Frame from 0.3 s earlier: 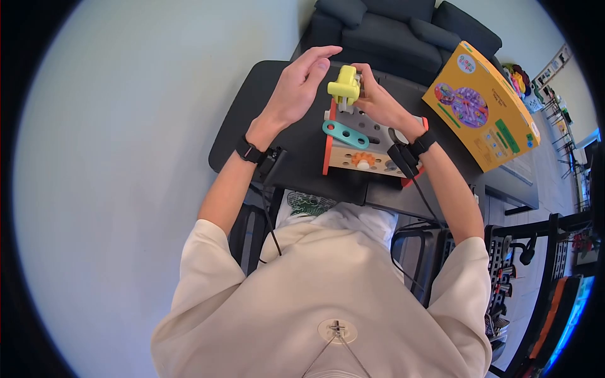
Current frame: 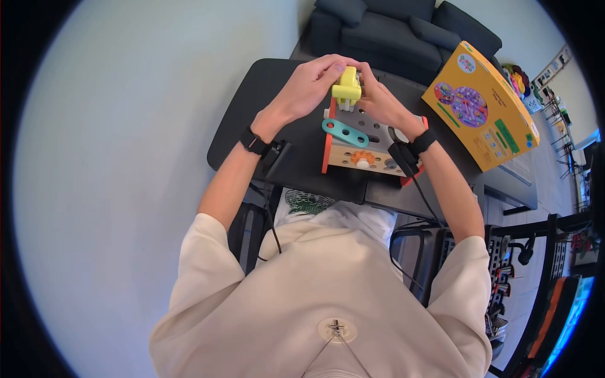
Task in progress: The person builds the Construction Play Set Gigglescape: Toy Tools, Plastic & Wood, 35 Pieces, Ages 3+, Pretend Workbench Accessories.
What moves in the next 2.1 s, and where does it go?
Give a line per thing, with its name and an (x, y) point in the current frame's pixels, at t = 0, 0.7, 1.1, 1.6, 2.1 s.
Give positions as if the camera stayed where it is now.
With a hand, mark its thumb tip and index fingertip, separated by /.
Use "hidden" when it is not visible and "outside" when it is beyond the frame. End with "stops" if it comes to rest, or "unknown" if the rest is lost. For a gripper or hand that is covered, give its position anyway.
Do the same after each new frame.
yellow-green toy tool: (347, 86) (354, 104) (351, 121) (349, 124) (353, 101)
left hand: (341, 60)/(354, 63) (356, 77)/(361, 80) (357, 95)/(365, 89) (353, 107)/(366, 99) (349, 85)/(361, 74)
right hand: (348, 94)/(350, 70) (355, 99)/(355, 79) (354, 100)/(351, 76) (370, 108)/(352, 73) (408, 114)/(403, 79)

